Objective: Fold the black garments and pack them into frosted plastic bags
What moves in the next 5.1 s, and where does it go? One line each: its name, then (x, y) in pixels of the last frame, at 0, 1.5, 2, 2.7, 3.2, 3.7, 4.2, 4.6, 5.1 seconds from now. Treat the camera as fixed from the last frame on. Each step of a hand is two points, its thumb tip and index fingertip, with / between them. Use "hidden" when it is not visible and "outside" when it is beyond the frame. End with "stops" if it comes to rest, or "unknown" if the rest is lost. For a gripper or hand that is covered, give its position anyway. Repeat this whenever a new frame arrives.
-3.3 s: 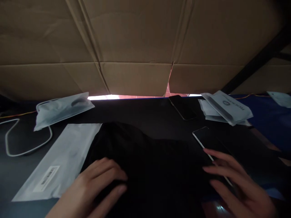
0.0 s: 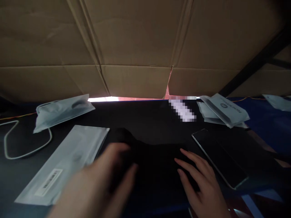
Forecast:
black garment: (145, 173) (148, 166) (147, 170) (151, 174) (143, 166) (147, 162) (135, 175) (144, 163) (143, 162)
frosted zip bag with barcode label: (66, 163) (66, 163) (103, 155) (97, 149) (119, 152) (114, 157) (113, 148) (117, 159) (115, 157)
left hand: (138, 171)/(139, 155) (119, 174)/(124, 147) (113, 165)/(116, 160) (105, 158)/(110, 154) (122, 164)/(132, 145) (117, 171)/(134, 142) (127, 157)/(131, 135) (123, 166)/(137, 141) (123, 169)/(137, 145)
right hand: (182, 172)/(176, 161) (193, 173)/(185, 160) (174, 196)/(153, 170) (170, 191)/(154, 167) (150, 176)/(140, 162) (140, 182)/(136, 166) (159, 179)/(142, 158) (150, 166)/(143, 160) (127, 188)/(120, 181)

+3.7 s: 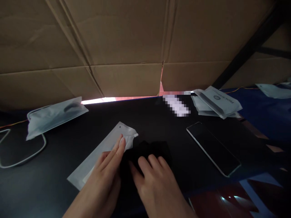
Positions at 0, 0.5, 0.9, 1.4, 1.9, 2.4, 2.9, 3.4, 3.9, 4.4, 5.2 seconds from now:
black garment: (143, 159) (127, 172) (140, 160) (139, 159) (142, 159) (134, 166) (128, 164) (128, 156) (128, 157) (131, 156) hidden
frosted zip bag with barcode label: (105, 156) (104, 148) (107, 158) (106, 156) (107, 159) (110, 153) (116, 156) (118, 157) (120, 157) (123, 155) (115, 175)
left hand: (112, 170)/(126, 141) (122, 156)/(123, 134) (117, 165)/(128, 139) (118, 167)/(130, 143) (119, 176)/(128, 151) (125, 165)/(128, 141) (135, 212)/(136, 158) (117, 181)/(132, 151) (135, 185)/(137, 152) (111, 173)/(133, 152) (147, 141)/(151, 149)
right hand: (136, 179)/(132, 164) (151, 174)/(133, 155) (145, 163)/(138, 158) (122, 185)/(116, 180) (113, 177)/(107, 161) (124, 200)/(127, 171) (129, 173)/(121, 156) (153, 160)/(154, 144) (148, 162)/(143, 143) (145, 150)/(145, 141) (148, 143)/(151, 147)

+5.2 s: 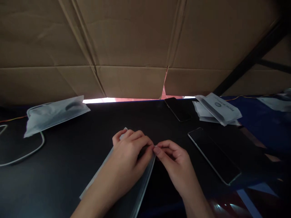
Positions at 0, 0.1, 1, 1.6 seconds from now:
left hand: (151, 145)/(154, 153) (151, 144)/(155, 151) (127, 125)/(130, 132) (120, 126)/(124, 134)

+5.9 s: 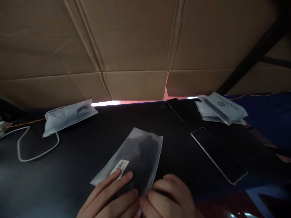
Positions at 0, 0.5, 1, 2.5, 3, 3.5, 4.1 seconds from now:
black garment: (139, 167) (145, 177) (147, 167) (138, 161) (138, 163) (141, 165) (148, 160)
frosted zip bag with barcode label: (132, 168) (139, 177) (142, 172) (68, 157) stops
right hand: (148, 194)/(142, 205) (169, 151)/(163, 148) (156, 184)/(152, 167) (183, 156)/(178, 149) (192, 179)/(189, 168) (205, 169)/(198, 167) (179, 137)/(175, 128)

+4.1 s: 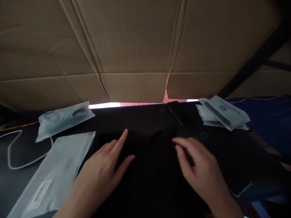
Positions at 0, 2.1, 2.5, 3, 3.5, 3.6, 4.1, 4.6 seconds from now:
black garment: (145, 170) (134, 171) (131, 167) (148, 168) (140, 169) (132, 169) (144, 166) (141, 173)
frosted zip bag with barcode label: (55, 173) (55, 173) (55, 173) (55, 173) (55, 173) (55, 173) (55, 173) (89, 181)
left hand: (130, 154)/(128, 131) (93, 159)/(86, 143) (97, 150)/(93, 147) (128, 165)/(134, 144) (111, 160)/(110, 142) (126, 162)/(127, 140) (129, 181)/(130, 151) (112, 191)/(115, 172)
right hand: (179, 145)/(175, 135) (191, 169)/(188, 167) (193, 170)/(189, 168) (186, 172)/(180, 165) (175, 174)/(175, 151) (183, 173)/(181, 152) (186, 169)/(180, 153) (173, 182)/(164, 173)

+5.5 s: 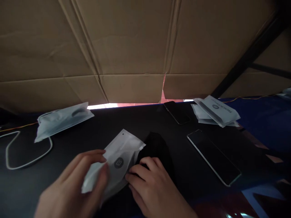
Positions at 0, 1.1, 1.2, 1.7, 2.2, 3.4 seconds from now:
black garment: (152, 162) (148, 168) (145, 165) (144, 166) (138, 171) (128, 180)
frosted zip bag with barcode label: hidden (125, 155) (129, 156) (124, 165) (129, 169) (126, 172)
right hand: (130, 186)/(124, 183) (156, 179)/(148, 165) (150, 180)/(142, 168) (141, 192)/(131, 181) (125, 195)/(117, 191) (159, 162)/(147, 155)

